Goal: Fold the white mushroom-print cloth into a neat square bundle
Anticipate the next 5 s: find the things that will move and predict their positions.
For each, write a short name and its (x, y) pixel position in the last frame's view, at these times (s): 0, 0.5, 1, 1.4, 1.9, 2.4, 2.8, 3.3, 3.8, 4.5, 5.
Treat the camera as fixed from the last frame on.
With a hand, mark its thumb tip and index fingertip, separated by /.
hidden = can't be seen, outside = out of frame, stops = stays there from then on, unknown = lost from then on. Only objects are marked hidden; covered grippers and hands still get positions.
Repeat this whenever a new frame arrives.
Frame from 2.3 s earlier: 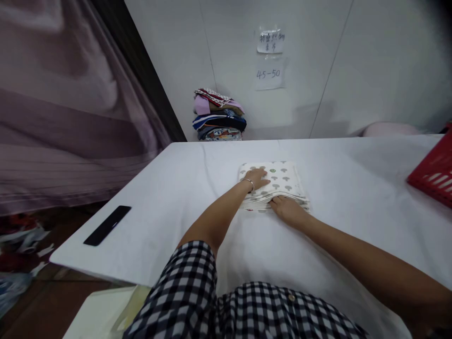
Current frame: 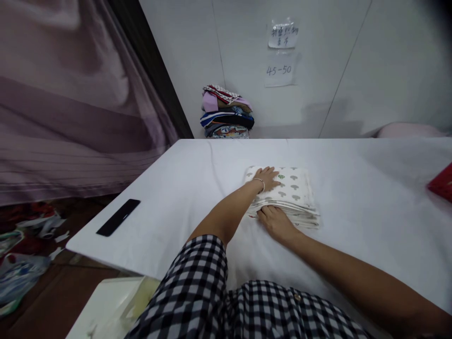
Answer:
left hand: (280, 183)/(279, 173) (279, 181)/(278, 173) (276, 208)/(279, 196) (265, 217)/(267, 210) (268, 216)/(269, 213) (269, 216)/(268, 211) (269, 215)/(271, 215) (272, 214)/(271, 215) (269, 213)/(268, 216) (270, 212)/(267, 213) (265, 213)/(267, 215)
right hand: (263, 218)/(259, 216) (268, 231)/(263, 230) (299, 227)/(293, 210) (302, 223)/(293, 213) (291, 217)/(281, 211) (290, 216)/(282, 210) (293, 217)/(286, 215) (290, 216)/(281, 210) (291, 215)/(285, 217) (294, 216)/(284, 215) (299, 220)/(290, 221)

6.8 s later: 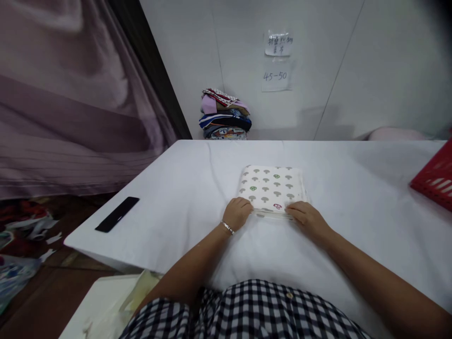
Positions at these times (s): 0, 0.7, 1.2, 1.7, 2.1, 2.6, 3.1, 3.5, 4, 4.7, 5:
white mushroom-print cloth: (273, 191) (272, 192) (272, 191) (271, 191) (270, 190) (269, 189) (271, 190) (271, 191) (271, 192) (258, 178) (259, 183)
left hand: (252, 209)/(252, 210) (241, 212)/(242, 204) (238, 209)/(241, 206) (234, 210)/(237, 207) (254, 209)/(256, 197) (264, 220)/(266, 204) (258, 200)/(257, 188) (255, 198)/(248, 184) (248, 197)/(238, 186) (268, 194)/(266, 183) (251, 210)/(254, 200)
right hand: (293, 214)/(284, 211) (292, 217)/(283, 210) (295, 217)/(286, 209) (297, 219)/(288, 211) (294, 217)/(287, 211) (263, 204)/(260, 190) (272, 191)/(273, 178) (282, 179)/(281, 170) (293, 173)/(296, 166) (290, 177)/(290, 174) (290, 196)/(289, 196)

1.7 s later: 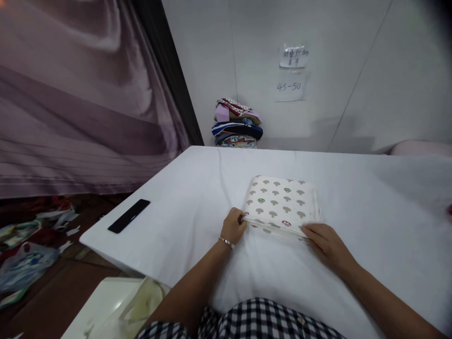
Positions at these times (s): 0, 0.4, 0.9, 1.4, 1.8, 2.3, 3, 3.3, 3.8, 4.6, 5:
white mushroom-print cloth: (282, 205) (281, 204) (279, 202) (282, 203) (282, 204) (282, 205) (268, 189) (269, 195) stops
left hand: (242, 221)/(245, 218) (263, 224)/(266, 211) (274, 236)/(276, 218) (268, 213)/(266, 199) (264, 211)/(257, 195) (257, 209)/(247, 196) (279, 208)/(277, 195) (260, 223)/(263, 213) (263, 217)/(263, 217) (265, 216)/(265, 216) (262, 217)/(261, 219)
right hand: (311, 239)/(300, 229) (307, 236)/(299, 228) (273, 218)/(270, 202) (283, 204)/(284, 190) (294, 193)/(293, 183) (306, 187)/(309, 179) (303, 191)/(303, 186) (303, 212)/(302, 211) (294, 214)/(289, 217) (296, 210)/(294, 215) (295, 214)/(292, 218)

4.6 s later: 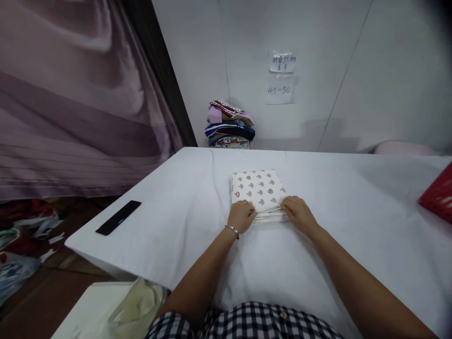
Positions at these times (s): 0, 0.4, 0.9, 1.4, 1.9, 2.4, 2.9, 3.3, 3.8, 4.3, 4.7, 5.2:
left hand: (255, 213)/(255, 213) (252, 214)/(252, 215) (254, 216)/(255, 214) (252, 211)/(254, 213) (252, 219)/(253, 222) (252, 221)/(253, 224) (262, 229)/(258, 221) (268, 226)/(265, 220) (270, 225)/(270, 222) (266, 231)/(265, 230) stops
right hand: (284, 206)/(282, 210) (283, 209)/(281, 213) (285, 213)/(278, 214) (289, 210)/(278, 207) (289, 220)/(279, 217) (288, 223)/(278, 218) (286, 221)/(279, 220) (286, 222)/(280, 222) (283, 225)/(279, 226) (281, 228)/(277, 229) (281, 230)/(279, 234) (286, 231)/(280, 234)

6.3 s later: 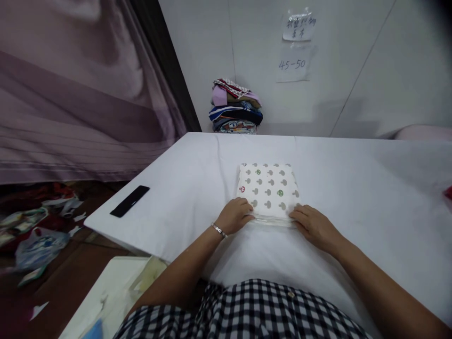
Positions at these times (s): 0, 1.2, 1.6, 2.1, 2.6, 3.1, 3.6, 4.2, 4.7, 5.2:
white mushroom-print cloth: (268, 193) (267, 193) (266, 194) (264, 191) (266, 195) (267, 195) (267, 195) (284, 181) (287, 179) (288, 178)
left hand: (254, 217)/(252, 213) (248, 219)/(248, 219) (258, 210)/(256, 208) (265, 224)/(265, 203) (256, 208)/(261, 196) (259, 214)/(261, 198) (249, 209)/(243, 192) (284, 217)/(285, 197) (245, 175)/(250, 167) (250, 168)/(255, 167)
right hand: (297, 221)/(291, 222) (297, 220)/(289, 220) (296, 223)/(292, 227) (267, 213)/(261, 198) (259, 230)/(255, 207) (274, 189)/(276, 176) (291, 211)/(294, 194) (313, 175)/(309, 171) (279, 211)/(274, 195) (280, 210)/(274, 194)

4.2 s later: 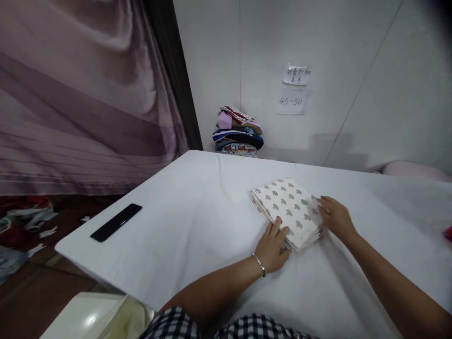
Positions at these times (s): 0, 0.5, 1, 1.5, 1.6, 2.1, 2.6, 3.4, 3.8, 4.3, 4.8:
left hand: (290, 253)/(290, 229) (248, 201)/(254, 193) (253, 194)/(258, 192) (256, 194)/(259, 194) (254, 194)/(256, 194) (249, 196)/(253, 194) (251, 195)/(257, 192) (255, 208)/(265, 198) (263, 225)/(278, 216) (272, 237)/(285, 226) (259, 208)/(266, 200)
right hand: (318, 207)/(313, 202) (284, 245)/(279, 226) (285, 244)/(279, 225) (284, 244)/(279, 225) (285, 244)/(279, 225) (284, 243)/(278, 225) (285, 243)/(278, 226) (285, 243)/(278, 226) (285, 243)/(278, 226) (287, 243)/(281, 223) (290, 245)/(280, 229)

